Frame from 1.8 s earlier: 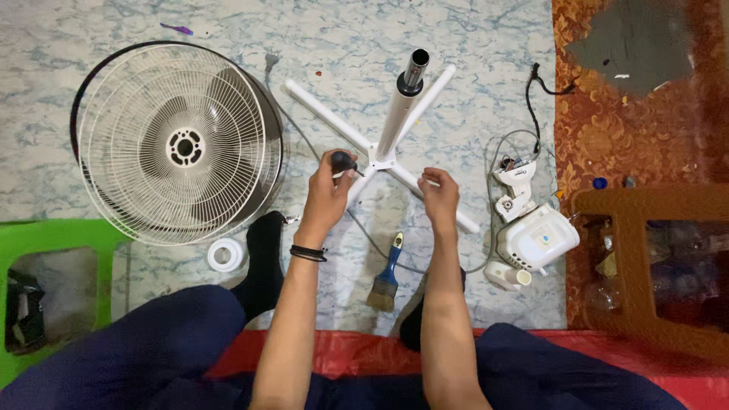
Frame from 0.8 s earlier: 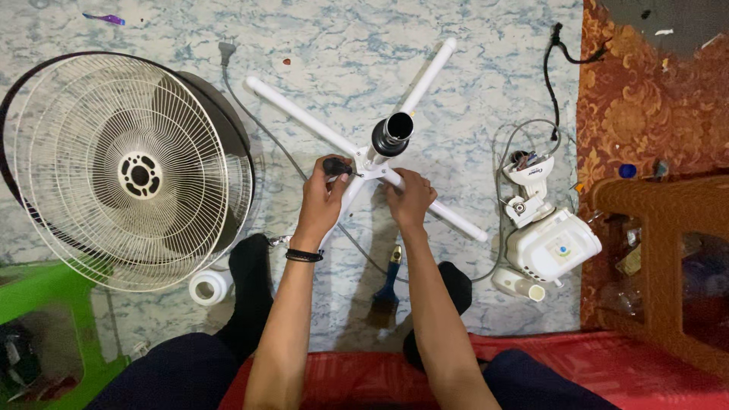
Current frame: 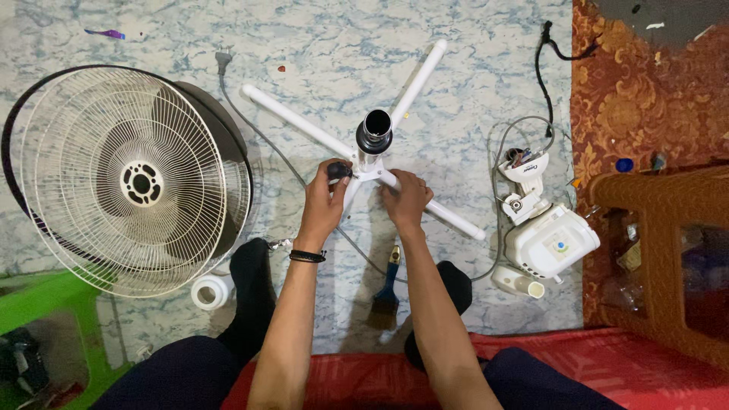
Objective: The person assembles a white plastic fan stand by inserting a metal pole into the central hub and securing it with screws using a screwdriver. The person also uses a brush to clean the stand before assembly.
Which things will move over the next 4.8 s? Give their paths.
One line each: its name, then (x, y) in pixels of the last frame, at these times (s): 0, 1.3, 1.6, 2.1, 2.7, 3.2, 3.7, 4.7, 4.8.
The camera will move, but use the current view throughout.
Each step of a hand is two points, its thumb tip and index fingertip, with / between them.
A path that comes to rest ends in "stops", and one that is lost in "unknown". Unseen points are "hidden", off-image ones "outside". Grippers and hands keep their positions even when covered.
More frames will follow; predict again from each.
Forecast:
black-handled screwdriver: (339, 171) (348, 177) (344, 176) (349, 175) (344, 174) (348, 178) stops
white cross-legged fan stand with metal pole: (368, 165) (370, 168) (368, 168) (369, 169) (369, 171) (362, 207) (362, 231) stops
left hand: (347, 177)/(345, 162) (353, 186)/(350, 169) (351, 177)/(346, 166) (344, 182)/(347, 164) (344, 178)/(345, 161) (357, 181)/(345, 162) (358, 187)/(356, 174) (360, 186)/(356, 167) (352, 184)/(352, 168)
right hand: (383, 190)/(390, 173) (382, 192)/(390, 175) (381, 194)/(391, 175) (381, 193)/(391, 174) (381, 189)/(397, 171) (358, 173)/(362, 145) (362, 163)/(368, 140) (365, 160)/(373, 136) (365, 160)/(373, 136)

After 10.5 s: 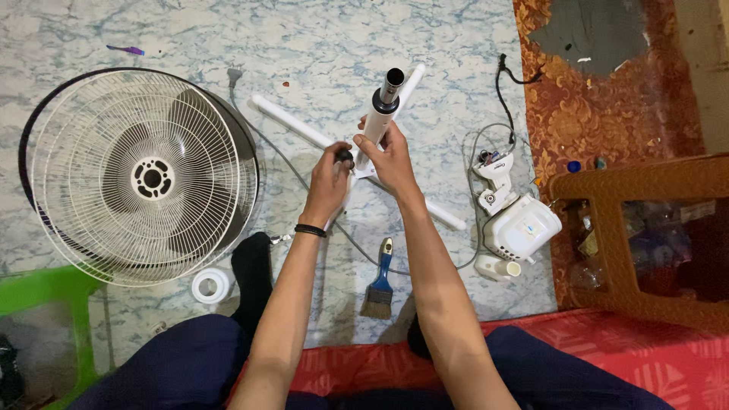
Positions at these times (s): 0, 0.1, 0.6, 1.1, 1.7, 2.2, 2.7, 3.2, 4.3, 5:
black-handled screwdriver: (344, 156) (347, 156) (349, 159) (347, 158) (350, 163) (347, 162) (348, 162) (347, 163) (287, 187) (188, 218)
white cross-legged fan stand with metal pole: (363, 164) (364, 163) (363, 162) (363, 163) (363, 163) (361, 163) (363, 165) (362, 165) (350, 182) (350, 182)
left hand: (347, 162)/(345, 144) (346, 162)/(347, 146) (360, 164)/(350, 150) (352, 164)/(348, 147) (350, 167)/(350, 152) (357, 166)/(349, 150) (356, 168)/(355, 152) (353, 170)/(350, 152) (281, 181)/(280, 165) (142, 246)/(139, 218)
right hand: (357, 138)/(364, 120) (357, 138)/(363, 119) (355, 138)/(363, 121) (355, 138)/(361, 121) (355, 138)/(361, 121) (354, 137)/(361, 120) (355, 139)/(361, 123) (354, 145)/(358, 131) (291, 203)/(292, 186) (181, 222)/(176, 207)

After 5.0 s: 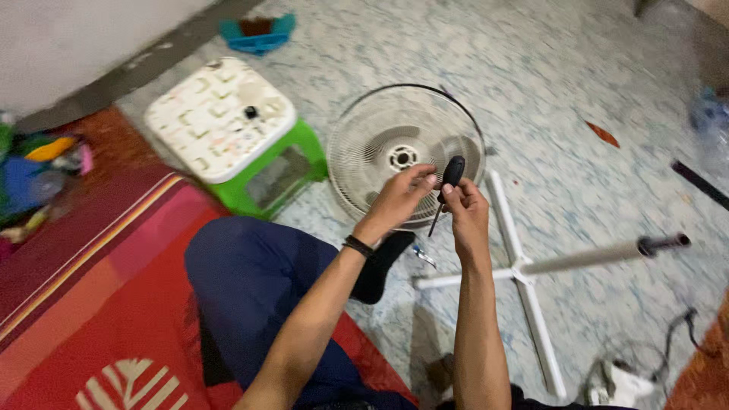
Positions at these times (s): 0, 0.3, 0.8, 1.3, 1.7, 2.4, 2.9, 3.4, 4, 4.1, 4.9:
black-handled screwdriver: (448, 188) (423, 190) (414, 202) (458, 197) (505, 221) (582, 279) (606, 301) (621, 330) (576, 282) (574, 275) (569, 256)
white cross-legged fan stand with metal pole: (524, 270) (524, 270) (524, 270) (524, 270) (524, 270) (524, 270) (524, 270) (524, 270) (512, 261) (509, 259) (516, 258)
small metal screw: hidden hidden hidden (380, 194) (425, 202) (497, 239) (535, 264) (574, 286) (543, 262) (543, 261) hidden
left hand: (433, 179)/(435, 167) (306, 171)/(301, 159) (267, 165)/(266, 165) (368, 198)/(375, 191) (416, 203)/(422, 196) (495, 241)/(496, 233) (528, 264)/(530, 253) (523, 255)/(527, 249) (510, 277)/(511, 249) (506, 278)/(506, 256) (513, 275)/(523, 248)
right hand: (446, 187)/(446, 179) (428, 185)/(430, 179) (421, 197)/(431, 185) (471, 199)/(496, 188) (515, 223)/(555, 217) (588, 280)/(635, 291) (621, 305)/(638, 307) (640, 340)/(646, 343) (579, 278)/(592, 283) (573, 272)/(587, 276) (561, 253)/(575, 252)

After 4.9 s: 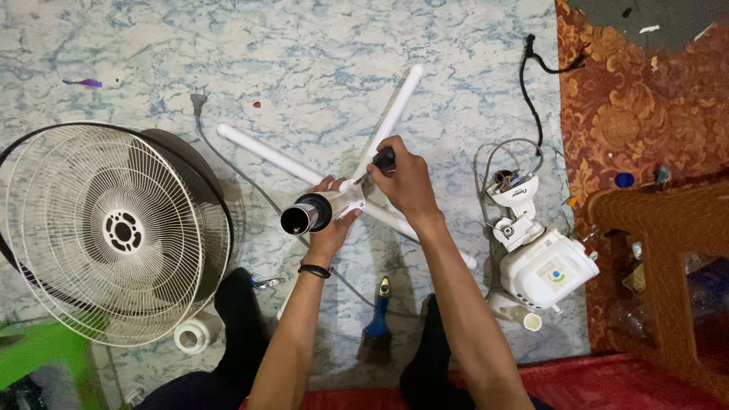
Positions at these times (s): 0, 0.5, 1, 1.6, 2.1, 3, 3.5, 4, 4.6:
black-handled screwdriver: (379, 163) (359, 173) (349, 174) hidden hidden hidden hidden hidden hidden
white cross-legged fan stand with metal pole: (347, 196) (349, 197) (348, 198) (344, 213) (333, 224) (333, 231) (348, 206) stops
left hand: (361, 213)/(344, 181) (363, 214)/(344, 181) (364, 214)/(350, 190) (348, 208)/(339, 182) (350, 205)/(345, 193) (339, 223)/(340, 189) (326, 217)/(322, 190) (350, 237)/(339, 201) (345, 232)/(338, 201)
right hand: (370, 167)/(381, 152) (355, 187)/(352, 166) (350, 186)/(348, 170) (346, 176)/(350, 166) (354, 186)/(349, 171) (356, 182)/(371, 178) (361, 178)/(372, 171) (369, 178)/(379, 178) (357, 185)/(368, 169)

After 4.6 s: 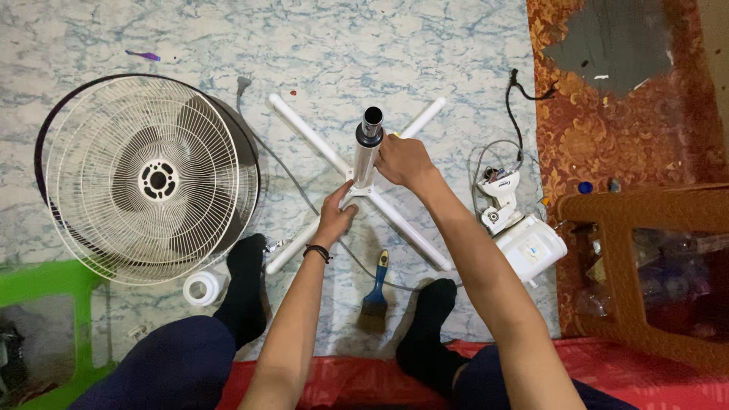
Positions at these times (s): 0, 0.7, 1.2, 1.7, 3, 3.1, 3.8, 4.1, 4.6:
left hand: (355, 207)/(351, 178) (339, 169)/(339, 146) (368, 155)/(362, 127) (369, 155)/(361, 128) (367, 158)/(361, 132) (366, 159)/(362, 134) (369, 158)/(364, 133) (370, 158)/(364, 133) (372, 165)/(366, 143)

